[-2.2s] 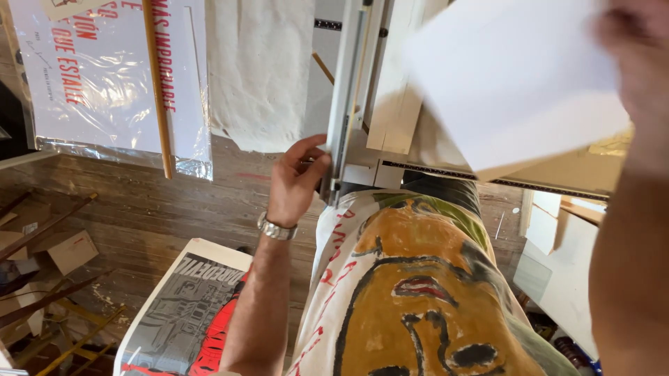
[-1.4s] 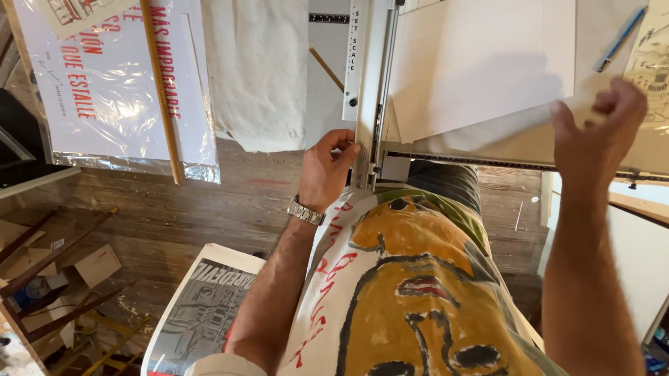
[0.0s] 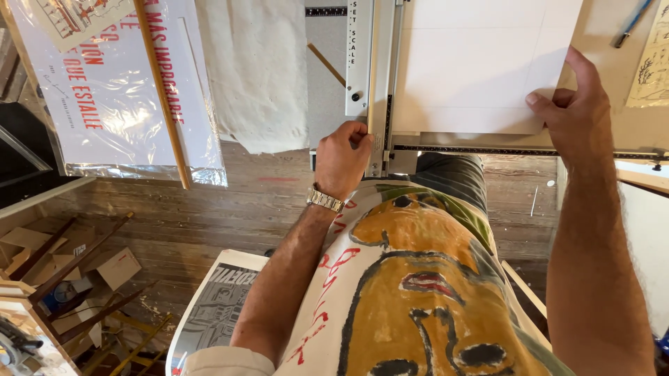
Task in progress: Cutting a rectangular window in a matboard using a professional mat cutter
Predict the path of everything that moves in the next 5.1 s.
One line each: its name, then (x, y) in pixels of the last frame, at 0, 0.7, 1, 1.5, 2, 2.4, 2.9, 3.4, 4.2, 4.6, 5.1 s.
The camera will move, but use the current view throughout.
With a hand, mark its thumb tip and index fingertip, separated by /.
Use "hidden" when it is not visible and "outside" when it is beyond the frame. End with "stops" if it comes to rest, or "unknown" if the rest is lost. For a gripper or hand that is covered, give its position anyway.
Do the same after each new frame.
white matboard sheet: (483, 61) (484, 63) (485, 64) (485, 64) (485, 67) (481, 81) stops
left hand: (370, 136)/(368, 136) (370, 136)/(370, 134) (371, 136)/(370, 135) (371, 136)/(369, 139) (370, 138)/(370, 141) (371, 136)/(367, 135) (371, 136)/(368, 136) (370, 136)/(368, 138) (370, 136)/(369, 138) (400, 145)/(366, 123) (397, 143)/(367, 114)
right hand: (534, 98)/(566, 50) (536, 98)/(569, 48) (537, 98)/(571, 47) (539, 98)/(570, 48) (532, 105)/(567, 51) (526, 118)/(566, 66) (524, 119)/(562, 66) stops

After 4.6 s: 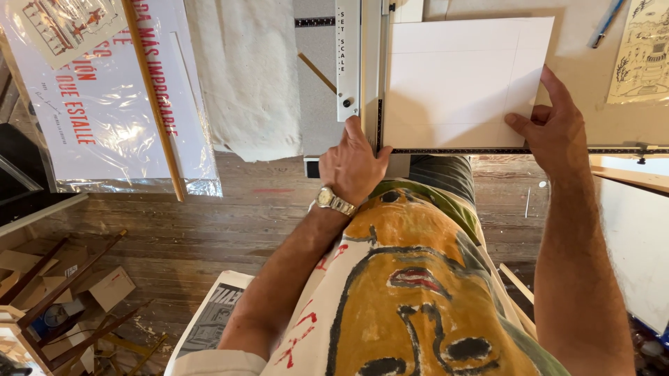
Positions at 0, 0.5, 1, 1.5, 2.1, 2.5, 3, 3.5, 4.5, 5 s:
left hand: (392, 148)/(357, 128) (389, 146)/(358, 119) (388, 147)/(358, 121) (389, 146)/(358, 120) (394, 148)/(357, 115) (390, 147)/(355, 114) (389, 147)/(358, 119) (380, 142)/(355, 128) (374, 138)/(355, 133) (374, 138)/(355, 133)
right hand: (510, 117)/(543, 68) (512, 117)/(541, 67) (512, 116)/(543, 68) (512, 116)/(541, 68) (513, 116)/(543, 68) (512, 117)/(543, 68) (512, 117)/(544, 68) (511, 116)/(541, 67) (512, 117)/(541, 66) (532, 41)/(557, 13)

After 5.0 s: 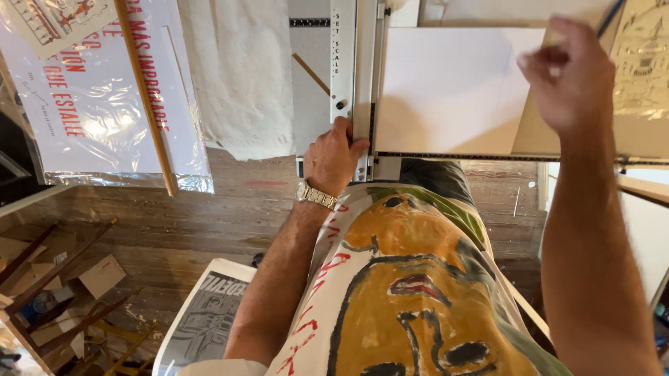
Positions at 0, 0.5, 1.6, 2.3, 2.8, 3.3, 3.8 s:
black and silver cutting head: hidden hidden (395, 97) (391, 131) (391, 131) (398, 74) (401, 55)
left hand: (366, 142)/(348, 136) (368, 138)/(350, 137) (366, 144)/(352, 133) (377, 154)/(373, 92) (372, 150)/(372, 94) (370, 147)/(357, 127) (371, 147)/(355, 129)

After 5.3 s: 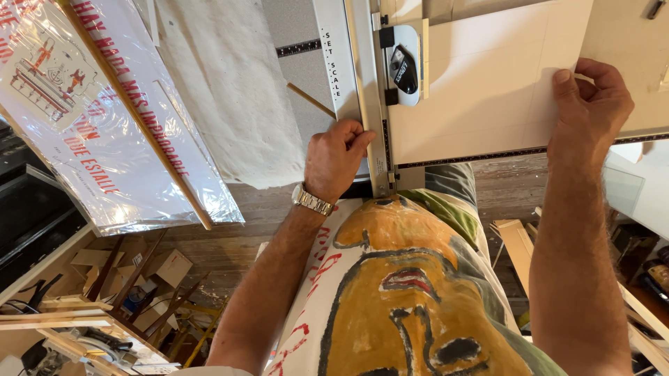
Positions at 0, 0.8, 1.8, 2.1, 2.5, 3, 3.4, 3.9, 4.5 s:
black and silver cutting head: (405, 67) (408, 66) (405, 80) (407, 139) (408, 140) (406, 108) (407, 68) (407, 79) (409, 140)
left hand: (373, 135)/(358, 143) (424, 126)/(425, 44) (412, 127)/(429, 66) (407, 186)/(431, 136) (412, 186)/(422, 128) (416, 141)/(420, 85) (408, 102)/(417, 38) (415, 118)/(422, 52) (403, 189)/(412, 125)
right hand: (559, 70)/(569, 67) (558, 69)/(568, 66) (559, 71)/(567, 65) (561, 72)/(566, 67) (560, 69)/(567, 66) (560, 70)/(566, 67) (561, 73)/(566, 67) (562, 71)/(569, 66) (490, 160)/(485, 160)

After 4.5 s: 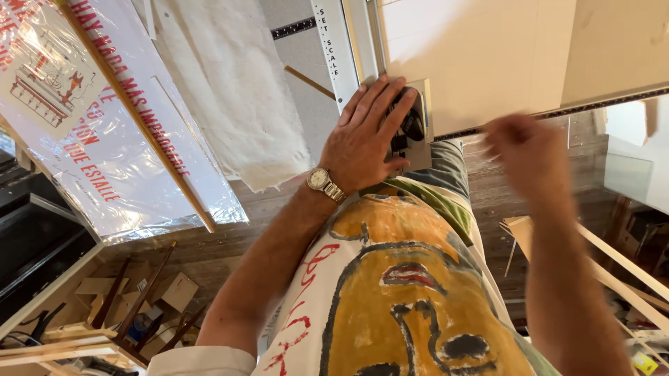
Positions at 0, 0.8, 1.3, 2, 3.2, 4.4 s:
left hand: (409, 167)/(414, 93) (415, 170)/(402, 100) (412, 171)/(402, 100) (415, 174)/(402, 101) (391, 41)/(381, 9) outside
right hand: (497, 126)/(491, 127) (407, 160)/(408, 166) (407, 162)/(407, 164) (405, 156)/(413, 165) (417, 147)/(431, 162) (415, 147)/(436, 163)

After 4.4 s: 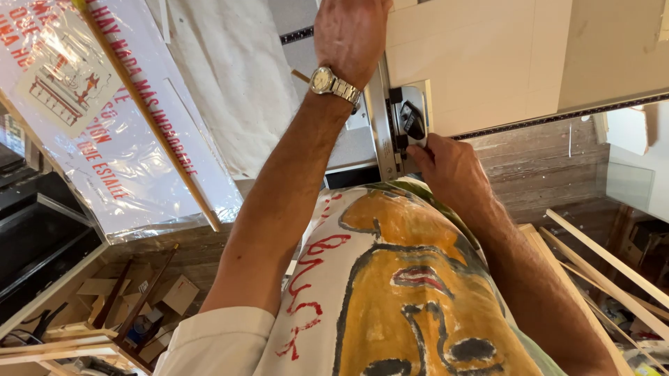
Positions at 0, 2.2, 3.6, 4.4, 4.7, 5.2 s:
black and silver cutting head: (412, 115) (397, 54) (397, 54) (397, 54) (397, 54) (400, 69)
left hand: (386, 1)/(375, 3) (366, 43)/outside (365, 44)/outside (360, 136)/(357, 125) (367, 147)/(359, 138) (420, 97)/(412, 38)
right hand: (412, 149)/(432, 166) (438, 17)/(444, 5) (398, 12)/(397, 12) (509, 93)/(526, 78) (536, 71)/(552, 55) (513, 107)/(520, 98)

